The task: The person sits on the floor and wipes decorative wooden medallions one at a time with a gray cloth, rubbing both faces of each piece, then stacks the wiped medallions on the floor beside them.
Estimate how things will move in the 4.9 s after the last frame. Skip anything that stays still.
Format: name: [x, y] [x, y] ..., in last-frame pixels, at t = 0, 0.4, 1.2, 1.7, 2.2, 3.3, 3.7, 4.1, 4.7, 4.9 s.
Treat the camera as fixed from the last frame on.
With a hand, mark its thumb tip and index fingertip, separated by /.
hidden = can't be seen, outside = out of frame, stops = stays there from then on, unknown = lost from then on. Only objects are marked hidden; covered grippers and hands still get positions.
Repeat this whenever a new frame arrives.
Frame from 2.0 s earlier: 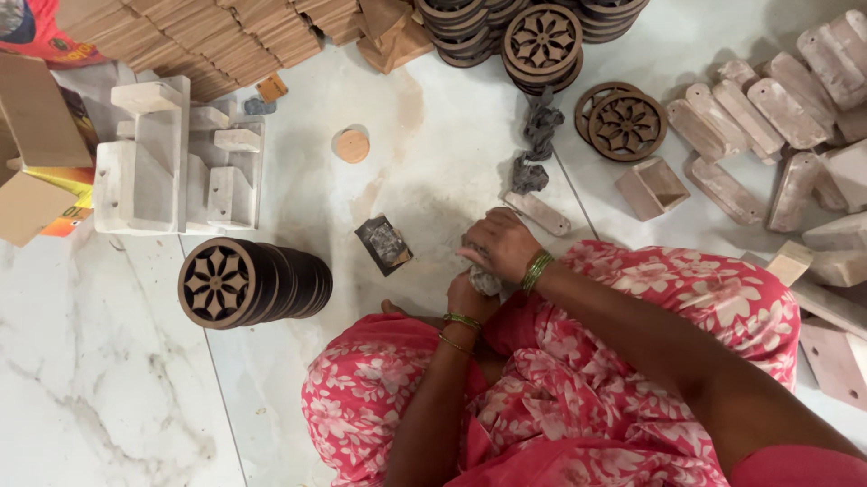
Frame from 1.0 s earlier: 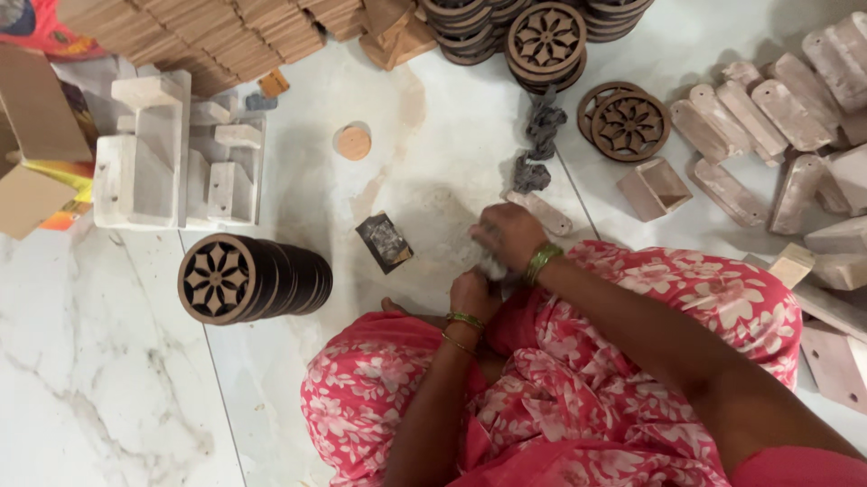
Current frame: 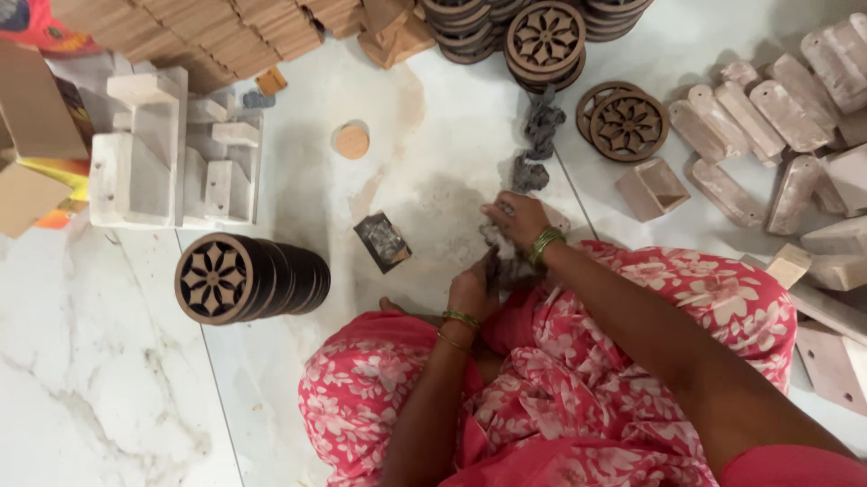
gray cloth: [507, 252] [482, 279] [510, 251] [491, 264] [484, 276] [510, 226] [496, 231] [512, 201] [499, 216] [494, 252]
round wooden flower medallion: [490, 266] [491, 266] [494, 265] [482, 276] hidden [484, 249] [489, 238] [503, 232] [489, 228] [474, 218]
left hand: [500, 276]/[495, 254] [497, 283]/[495, 270] [499, 278]/[498, 252] [499, 279]/[493, 269] [502, 282]/[503, 268] [494, 252]/[488, 236] [469, 230]/[481, 207] [480, 221]/[485, 196] [474, 222]/[483, 198] [453, 221]/[461, 194]
right hand: [478, 216]/[493, 218] [468, 239]/[479, 230] [477, 218]/[493, 220] [476, 226]/[490, 222] [468, 228]/[481, 220] [499, 191]/[514, 193] [498, 200]/[511, 188] [503, 209]/[507, 192] [498, 220]/[499, 200] [495, 242]/[483, 225]

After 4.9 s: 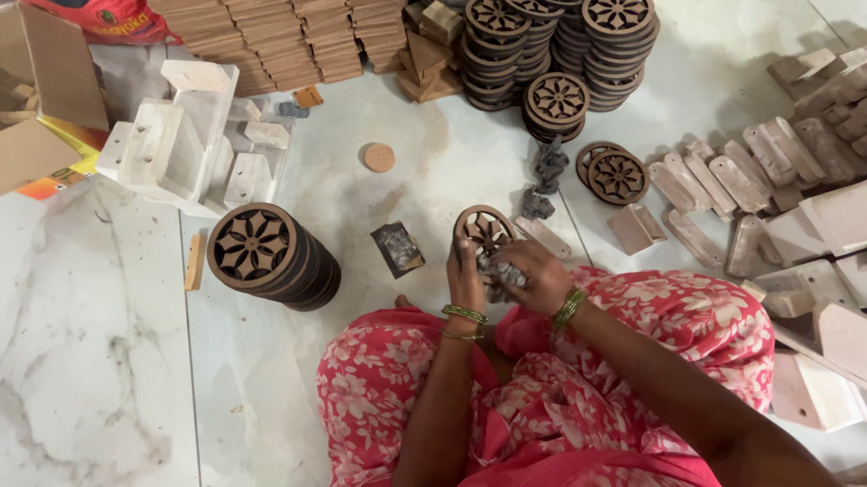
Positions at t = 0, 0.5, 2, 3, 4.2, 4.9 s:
gray cloth: [501, 273] [509, 279] [475, 289] [469, 302] [478, 298] [477, 301]
round wooden flower medallion: [484, 242] [492, 245] [460, 257] [466, 250] [462, 255] [235, 233]
left hand: [468, 241]/[472, 221] [474, 241]/[480, 222] [433, 260]/[458, 243] [431, 263]/[446, 234] [446, 253]/[439, 227] [281, 228]/[198, 211]
right hand: [502, 265]/[495, 247] [505, 267]/[497, 253] [482, 303]/[466, 270] [481, 297]/[470, 271] [490, 307]/[477, 287] [490, 309]/[478, 289]

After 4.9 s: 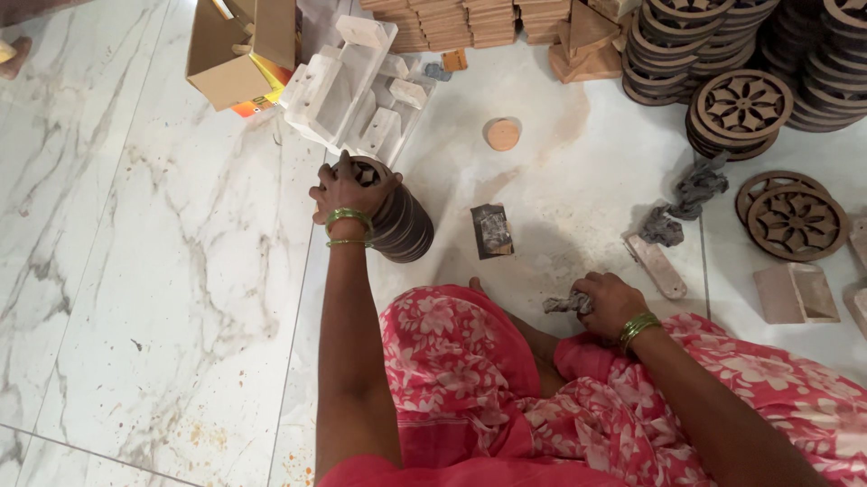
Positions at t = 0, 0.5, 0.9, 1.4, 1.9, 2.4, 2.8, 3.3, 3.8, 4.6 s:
gray cloth: [572, 303] [568, 302] [565, 304] [634, 249] [800, 208] [766, 216] [634, 215] [610, 270] [580, 269] [583, 256]
round wooden flower medallion: [797, 222] [797, 222] [797, 222] [797, 222] [797, 222] [786, 205] [657, 192] [588, 260] [577, 294] [576, 291]
left hand: [403, 183]/[345, 152] [402, 194]/[353, 154] [404, 203]/[356, 155] [484, 235]/[461, 177] [528, 340]/[549, 287] [535, 335]/[552, 288] [579, 302]/[575, 273] [578, 282]/[586, 247] [578, 304]/[577, 294] [576, 301]/[574, 293]
right hand: [583, 317]/[577, 292] [580, 318]/[573, 290] [578, 316]/[569, 293] [642, 266]/[641, 232] [765, 228]/[814, 184] [726, 244]/[798, 176] [615, 257]/[658, 164] [608, 278]/[605, 226] [588, 278]/[598, 252] [587, 257]/[602, 241]

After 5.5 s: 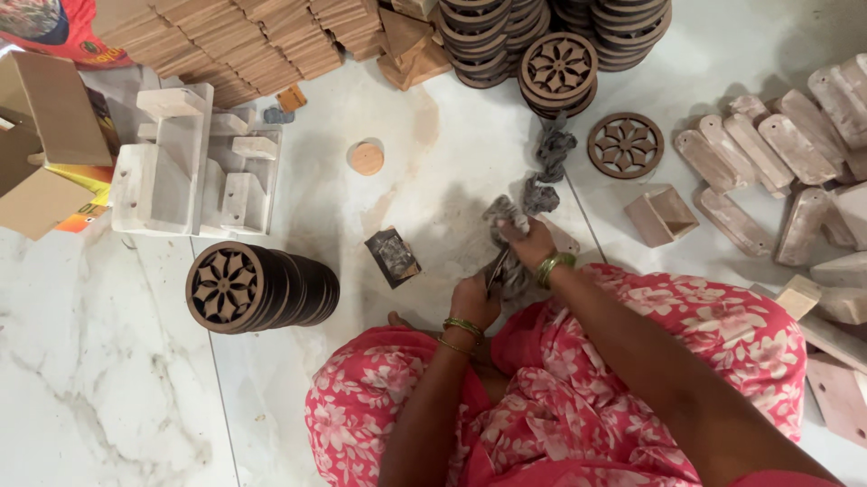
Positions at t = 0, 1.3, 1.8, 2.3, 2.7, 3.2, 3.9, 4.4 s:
gray cloth: [505, 223] [498, 227] [511, 222] [512, 228] [487, 237] [480, 253] [480, 244] [486, 228]
round wooden flower medallion: [499, 269] [496, 277] [501, 270] [500, 270] [492, 280] [486, 283] [487, 282] [477, 257]
left hand: [497, 286]/[494, 277] [500, 288]/[500, 268] [503, 285]/[503, 270] [501, 286]/[500, 270] [498, 285]/[498, 274] [500, 284]/[496, 275] [501, 288]/[495, 276] [473, 251]/[484, 257]

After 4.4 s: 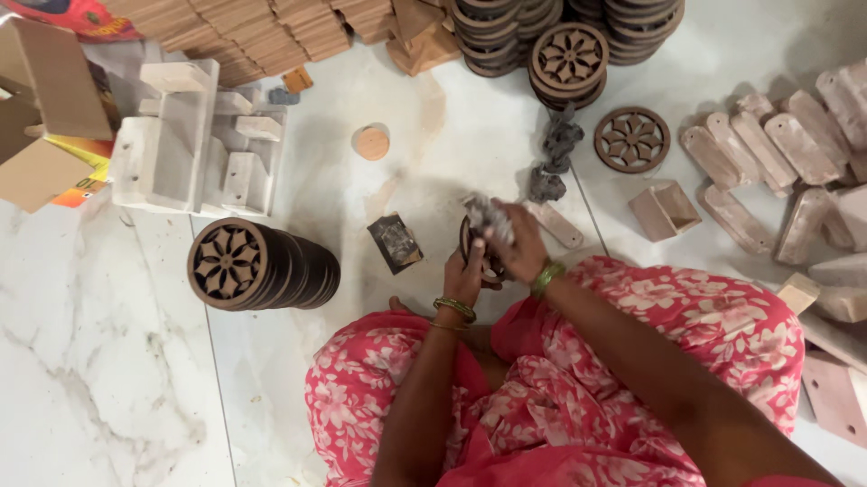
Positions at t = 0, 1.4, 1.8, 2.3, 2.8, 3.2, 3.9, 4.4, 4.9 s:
gray cloth: [489, 219] [566, 162] [536, 185] [490, 225] [477, 268] [463, 284] [492, 219] [458, 281] [486, 248]
round wooden flower medallion: [478, 248] [508, 232] [490, 230] [463, 249] [469, 275] [459, 244] [469, 261] [464, 251] [476, 267]
left hand: [474, 242]/[485, 249] [477, 238]/[486, 212] [458, 228]/[451, 205] [402, 255]/[446, 212] [427, 254]/[456, 203] [417, 247]/[449, 210] [424, 257]/[447, 209] [427, 272]/[449, 222] [433, 255]/[463, 207]
right hand: [495, 233]/[506, 202] [554, 181]/[573, 163] [517, 211]/[525, 187] [490, 226]/[488, 208] [480, 282]/[461, 248] [477, 279]/[472, 255] [499, 259]/[498, 228] [469, 285]/[463, 261] [498, 259]/[490, 234]

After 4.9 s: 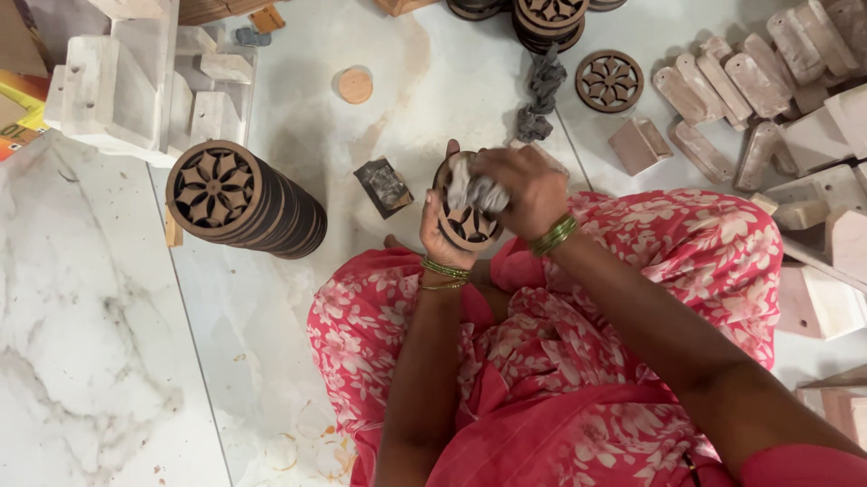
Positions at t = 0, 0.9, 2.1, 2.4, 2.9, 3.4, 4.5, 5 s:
gray cloth: [477, 187] [475, 213] [469, 204] [476, 210] [485, 197] [468, 196] [494, 194] [498, 197]
round wooden flower medallion: [469, 204] [446, 196] [459, 196] [453, 195] [462, 204] [465, 210] [456, 197] [456, 198]
left hand: [427, 191]/[452, 146] [407, 195]/[420, 148] [429, 193]/[435, 149] [421, 194]/[431, 147] [457, 199]/[452, 152] [429, 196]/[451, 152] [419, 199]/[428, 148] [423, 198]/[429, 149]
right hand: [488, 199]/[481, 171] [493, 215]/[477, 191] [472, 220]/[468, 194] [464, 212]/[460, 193] [475, 196]/[478, 183] [485, 206]/[475, 182] [487, 205]/[487, 184] [487, 208]/[491, 187]

